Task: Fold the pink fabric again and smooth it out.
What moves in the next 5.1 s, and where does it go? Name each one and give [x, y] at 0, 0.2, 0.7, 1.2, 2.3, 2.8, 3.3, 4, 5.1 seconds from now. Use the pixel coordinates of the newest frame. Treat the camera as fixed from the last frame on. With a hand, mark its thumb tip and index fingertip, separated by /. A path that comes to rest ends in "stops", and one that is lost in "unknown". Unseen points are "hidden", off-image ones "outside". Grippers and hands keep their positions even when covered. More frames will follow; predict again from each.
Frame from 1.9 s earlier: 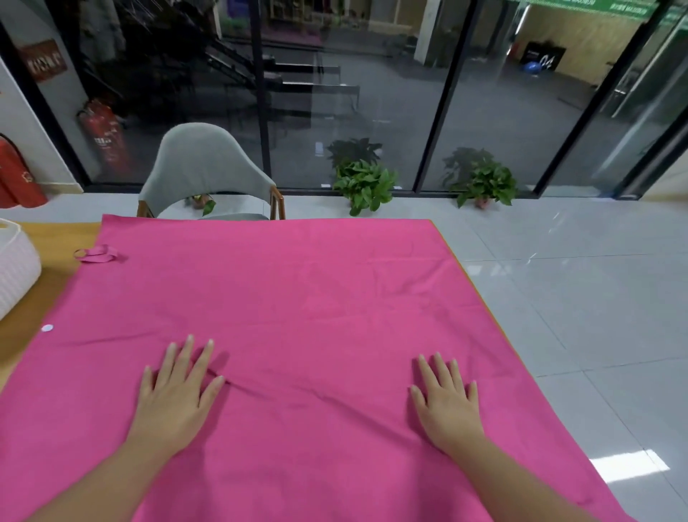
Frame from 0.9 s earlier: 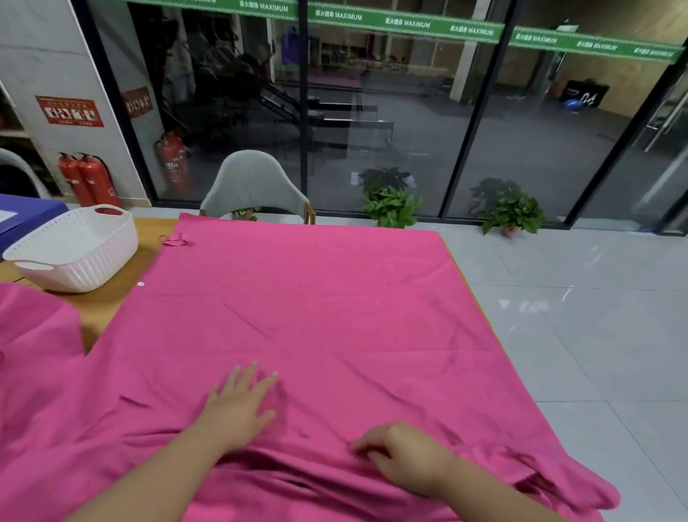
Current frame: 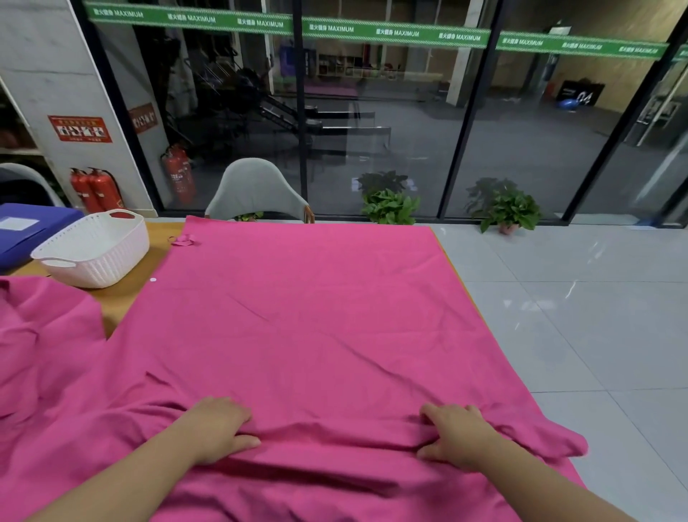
pink fabric sheet: [312, 361] [314, 359] [316, 362] [314, 368] [310, 253] [328, 222] [318, 241] [353, 251] [365, 269]
left hand: [259, 436]/[246, 417] [261, 451]/[240, 427] [235, 446]/[210, 449] [230, 435]/[193, 422] [150, 42]/[145, 62] [225, 135]/[221, 149] [253, 222]/[255, 223] [345, 223]/[341, 224] [341, 241]/[338, 247]
right hand: [417, 449]/[422, 416] [414, 456]/[420, 427] [418, 468]/[421, 430] [456, 408]/[449, 401] [513, 132]/[505, 125] [450, 181]/[447, 179] [417, 249]/[415, 223] [437, 241]/[438, 240] [449, 250]/[446, 256]

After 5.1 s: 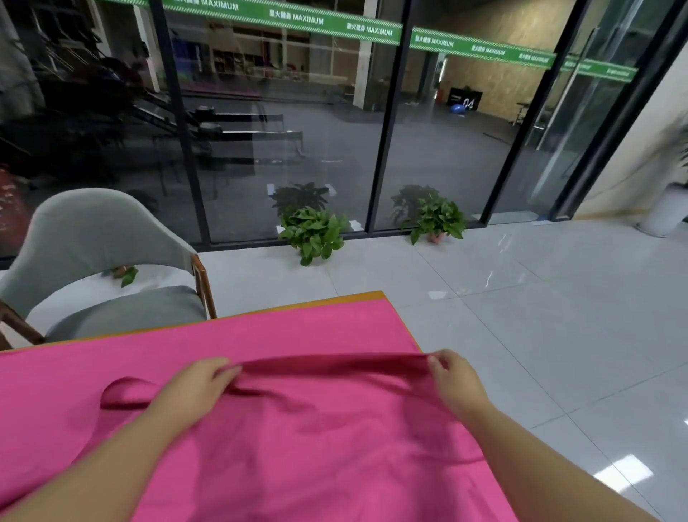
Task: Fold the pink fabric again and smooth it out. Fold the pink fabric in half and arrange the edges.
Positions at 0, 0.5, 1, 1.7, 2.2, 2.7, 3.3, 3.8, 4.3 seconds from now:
pink fabric sheet: [290, 425] [298, 395] [293, 406] [264, 412] [266, 412] [226, 456] outside outside outside
left hand: [237, 368]/[232, 384] [235, 322]/[230, 337] [216, 316]/[212, 333] [214, 326]/[181, 346] [181, 315]/[162, 317] outside/[315, 488] outside outside unknown
right hand: [431, 356]/[426, 363] [401, 285]/[399, 291] [385, 291]/[388, 299] [390, 303]/[390, 300] [390, 301]/[391, 301] [382, 366]/[379, 340] outside outside outside

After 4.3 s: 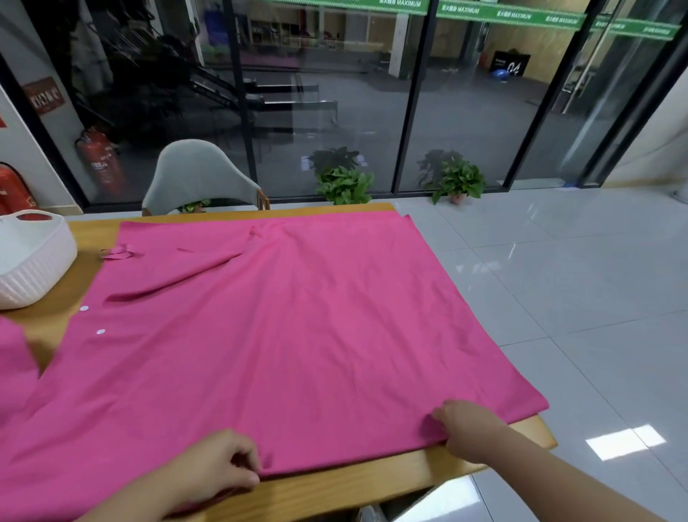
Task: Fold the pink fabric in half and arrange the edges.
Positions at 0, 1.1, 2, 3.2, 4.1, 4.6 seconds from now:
pink fabric sheet: [274, 334] [286, 305] [245, 290] [204, 283] [198, 294] [198, 291]
left hand: [260, 476]/[263, 480] [191, 330]/[203, 315] [131, 261]/[135, 250] [113, 257]/[125, 252] [108, 257]/[111, 268] [100, 257]/[98, 266]
right hand: [449, 426]/[433, 415] [291, 312]/[289, 319] [203, 261]/[212, 250] [143, 212]/[143, 212] [136, 226]/[137, 228] [124, 228]/[136, 218]

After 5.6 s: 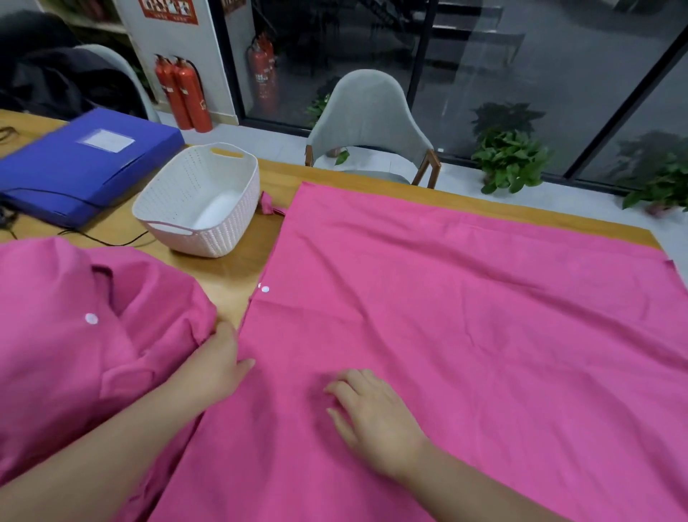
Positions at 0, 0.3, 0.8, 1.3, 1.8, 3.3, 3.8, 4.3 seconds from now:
pink fabric sheet: [451, 350] [464, 375] [506, 411] [512, 423] [530, 447] [483, 361] [445, 319] [426, 302]
left hand: [253, 357]/[233, 344] [236, 405]/[218, 381] [199, 504]/outside outside [158, 512]/[146, 519] [361, 357]/[356, 321] [351, 250]/[346, 227] [322, 201]/[320, 188]
right hand: [331, 413]/[328, 399] [347, 474]/[339, 455] outside/[391, 513] outside/[422, 506] outside [415, 389]/[404, 363] [424, 268]/[419, 254] [412, 221]/[417, 215]

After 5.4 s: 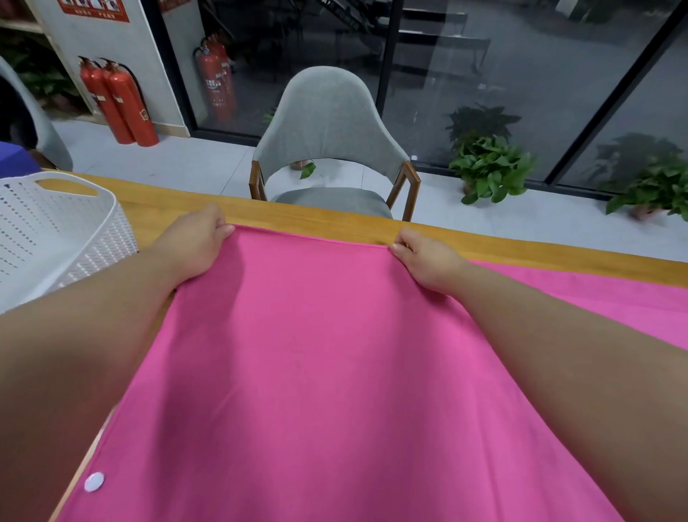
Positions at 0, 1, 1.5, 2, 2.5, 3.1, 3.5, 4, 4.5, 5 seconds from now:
pink fabric sheet: [387, 414] [375, 407] [355, 398] [330, 394] [338, 396] [333, 400] [337, 402] [332, 430] [374, 443] outside
left hand: [228, 221]/[219, 231] [224, 209]/[218, 214] [233, 180]/[225, 188] [219, 217]/[194, 203] [208, 217]/[196, 215] [200, 237]/[179, 223] [211, 258]/[208, 263] [169, 406]/[103, 444] [122, 418]/[100, 466] outside
right hand: [392, 243]/[397, 254] [402, 249]/[392, 236] [246, 204]/[259, 188] [233, 187]/[232, 193] [241, 181]/[238, 190] [240, 180]/[236, 188] [241, 180]/[237, 188] [248, 182]/[243, 187] [162, 390]/[163, 345] [115, 482]/[103, 418]

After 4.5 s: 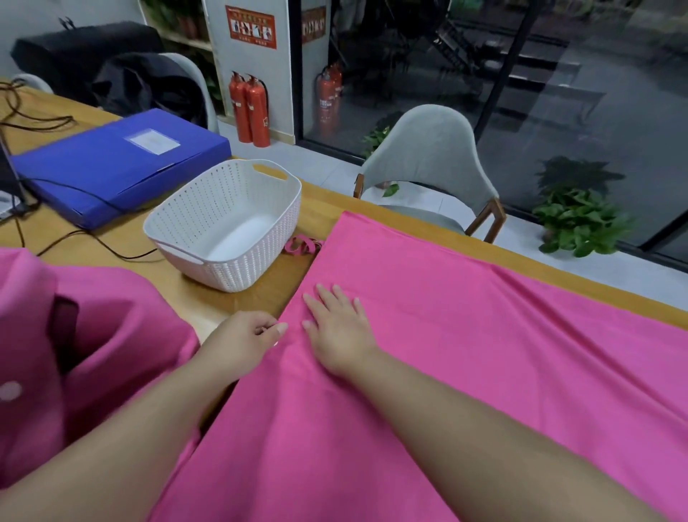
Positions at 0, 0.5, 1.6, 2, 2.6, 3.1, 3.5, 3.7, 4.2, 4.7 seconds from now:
pink fabric sheet: [451, 393] [456, 453] outside outside outside outside outside outside outside outside
left hand: [286, 322]/[273, 345] [232, 435]/[182, 446] outside outside outside outside outside outside outside outside
right hand: [308, 315]/[307, 287] [287, 355]/[280, 317] outside outside outside outside outside outside unknown

